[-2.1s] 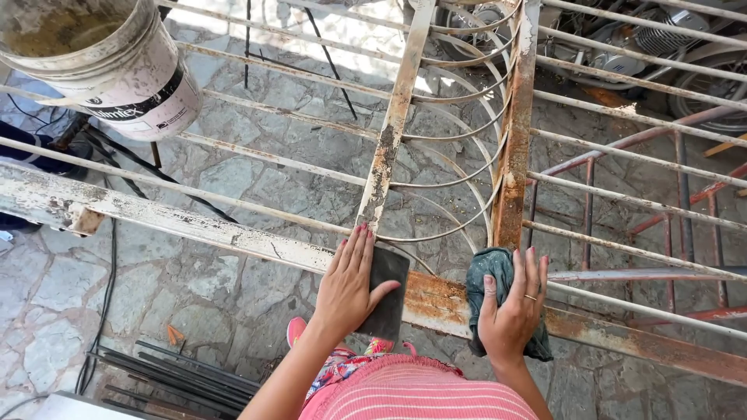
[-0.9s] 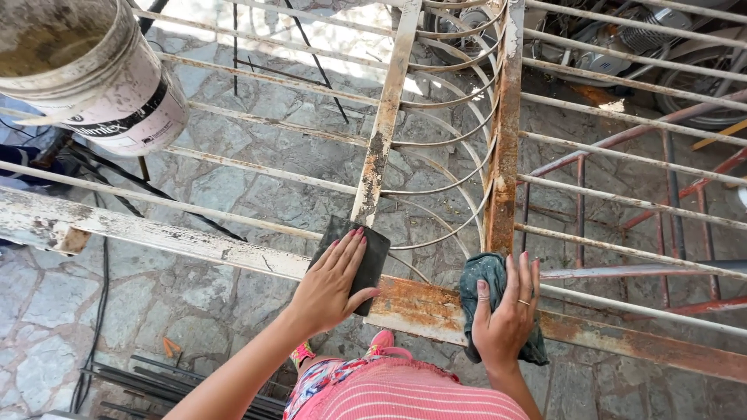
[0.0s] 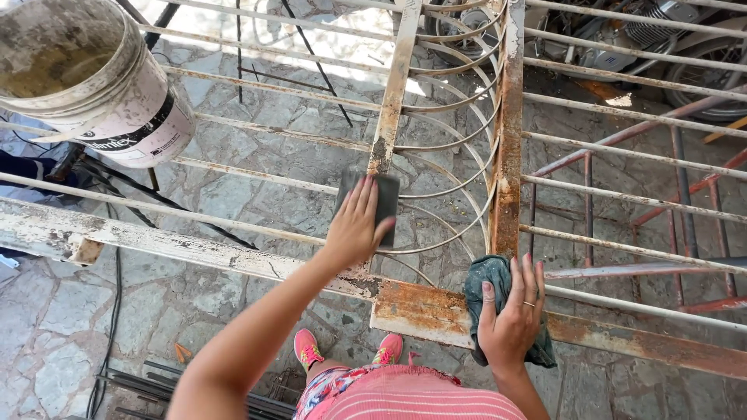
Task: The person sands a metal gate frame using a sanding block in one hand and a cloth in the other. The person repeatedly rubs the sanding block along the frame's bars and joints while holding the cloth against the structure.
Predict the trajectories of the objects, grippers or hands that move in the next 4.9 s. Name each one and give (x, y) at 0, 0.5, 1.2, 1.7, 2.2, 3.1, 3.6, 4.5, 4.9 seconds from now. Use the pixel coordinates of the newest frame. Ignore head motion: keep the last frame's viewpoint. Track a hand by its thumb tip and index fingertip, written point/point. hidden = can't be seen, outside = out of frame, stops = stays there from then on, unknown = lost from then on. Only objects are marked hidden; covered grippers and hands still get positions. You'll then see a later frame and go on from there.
dark gray sanding pad: (366, 208) (372, 192) (372, 191) (371, 224) (361, 234) (363, 179) (360, 195) (347, 233) (378, 149)
left hand: (395, 220)/(375, 184) (403, 205)/(381, 167) (403, 209)/(381, 167) (395, 251)/(382, 200) (387, 270)/(373, 220) (399, 179)/(389, 145) (397, 195)/(382, 161) (383, 235)/(372, 198) (412, 147)/(399, 118)

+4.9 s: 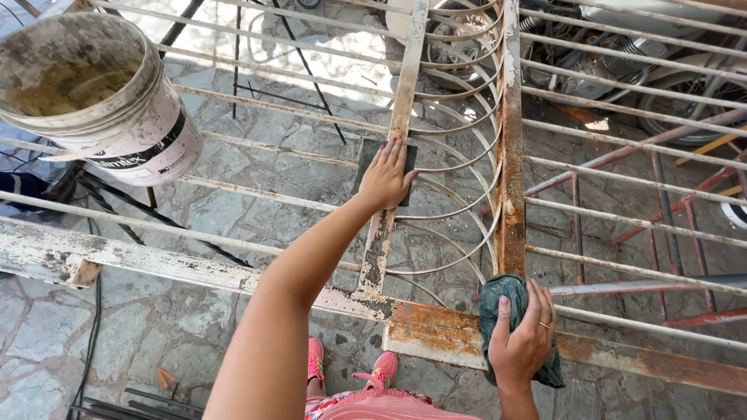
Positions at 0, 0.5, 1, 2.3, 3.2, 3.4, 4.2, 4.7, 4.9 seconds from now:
dark gray sanding pad: (385, 171) (367, 249) (377, 198) (367, 242) (375, 211) (356, 253) (363, 246) (363, 259) (375, 224)
left hand: (419, 170)/(405, 141) (405, 262)/(392, 223) (408, 206)/(394, 171) (400, 272)/(396, 231) (409, 237)/(403, 197) (391, 283)/(385, 240) (408, 270)/(386, 227) (410, 283)/(388, 241) (421, 240)/(394, 202)

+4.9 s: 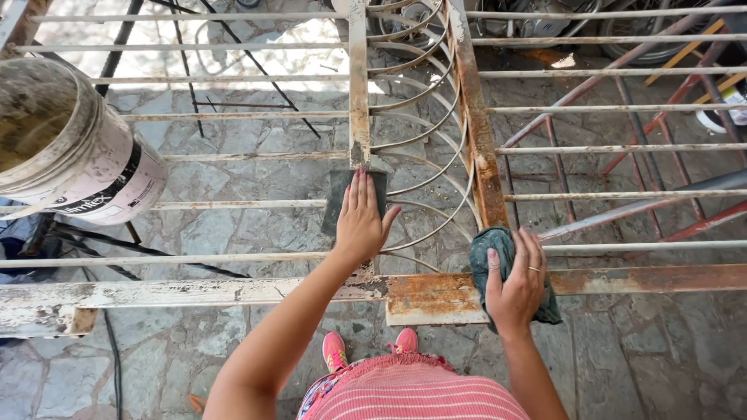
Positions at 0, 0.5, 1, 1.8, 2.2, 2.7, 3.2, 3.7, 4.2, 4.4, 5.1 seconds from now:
dark gray sanding pad: (355, 204) (358, 210) (351, 262) (354, 288) (355, 181) (350, 187) (353, 188) (353, 178) (352, 209) (353, 203) (351, 225)
left hand: (402, 210)/(369, 178) (408, 220)/(374, 181) (408, 295)/(373, 237) (419, 324)/(376, 261) (407, 193)/(373, 154) (405, 200)/(367, 159) (409, 198)/(369, 161) (408, 186)/(366, 151) (409, 226)/(367, 180) (409, 218)/(367, 173) (409, 241)/(366, 193)

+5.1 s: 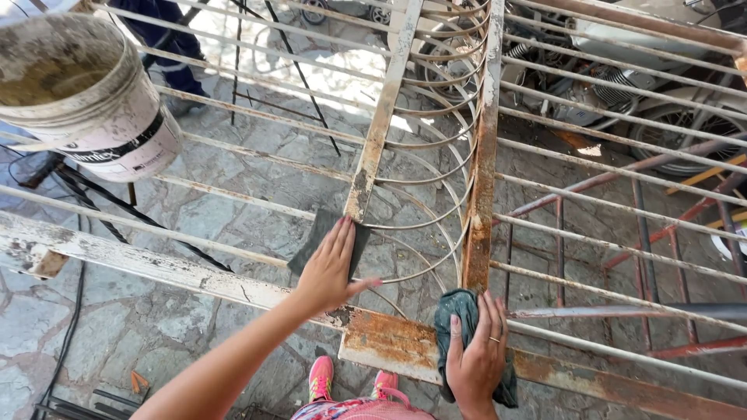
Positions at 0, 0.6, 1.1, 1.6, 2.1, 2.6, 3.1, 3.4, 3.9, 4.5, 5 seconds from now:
dark gray sanding pad: (329, 246) (334, 211) (334, 211) (325, 238) (330, 237) (339, 205) (336, 208) (338, 209) (332, 214) (328, 235) (323, 240)
left hand: (380, 277)/(353, 219) (381, 232)/(355, 186) (380, 245)/(358, 192) (370, 271)/(352, 217) (373, 260)/(356, 214) (383, 234)/(363, 187) (384, 239)/(362, 188) (384, 238)/(365, 190) (379, 246)/(356, 193) (373, 274)/(358, 217) (353, 284)/(357, 229)

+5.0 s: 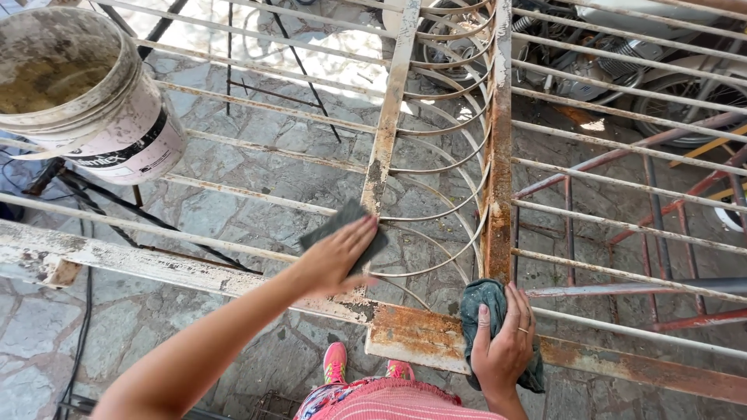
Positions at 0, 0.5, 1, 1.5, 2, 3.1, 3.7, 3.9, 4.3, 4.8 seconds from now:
dark gray sanding pad: (343, 239) (347, 222) (349, 246) (349, 278) (341, 281) (338, 289) (287, 307) (337, 316) (285, 312) (222, 295)
left hand: (378, 284)/(376, 226) (383, 264)/(379, 208) (391, 298)/(380, 232) (395, 347)/(384, 268) (389, 346)/(372, 267) (394, 356)/(370, 272) (357, 360)/(316, 286) (394, 379)/(367, 300) (358, 341)/(314, 285) (284, 296)/(241, 257)
right hand: (485, 308)/(507, 287) (485, 309)/(507, 289) (485, 315)/(508, 296) (485, 310)/(507, 290) (484, 311)/(506, 291) (485, 314)/(506, 292) (484, 314)/(504, 292) (482, 315)/(503, 291) (486, 316)/(506, 289) (532, 328)/(522, 289)

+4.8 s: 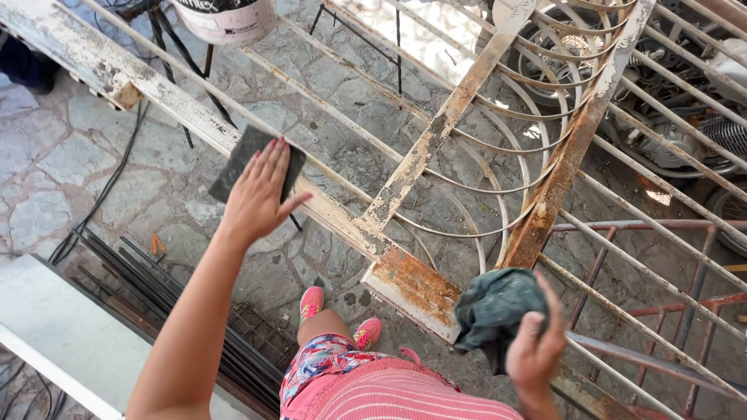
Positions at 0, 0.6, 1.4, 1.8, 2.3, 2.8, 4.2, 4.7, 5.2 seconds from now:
dark gray sanding pad: (257, 169) (216, 137) (216, 135) (216, 136) (218, 137) (218, 139) (345, 240) stops
dark green cloth: (500, 313) (396, 258) (412, 282) (384, 245) (423, 145) (401, 314) (487, 326) (483, 316) (486, 313)
left hand: (310, 196)/(286, 145) (264, 157)/(247, 116) (266, 157)/(242, 112) (267, 163)/(243, 113) (271, 163)/(245, 116) (270, 165)/(247, 117) (396, 307)/(386, 244) (399, 303)/(394, 255) (411, 300)/(388, 240)
right hand: (536, 315)/(540, 280) (368, 273)/(354, 237) (448, 312)/(399, 265) (350, 255)/(351, 213) (421, 151)/(429, 118) (402, 310)/(394, 288) (481, 331)/(493, 296) (480, 320)/(491, 293) (462, 316)/(488, 289)

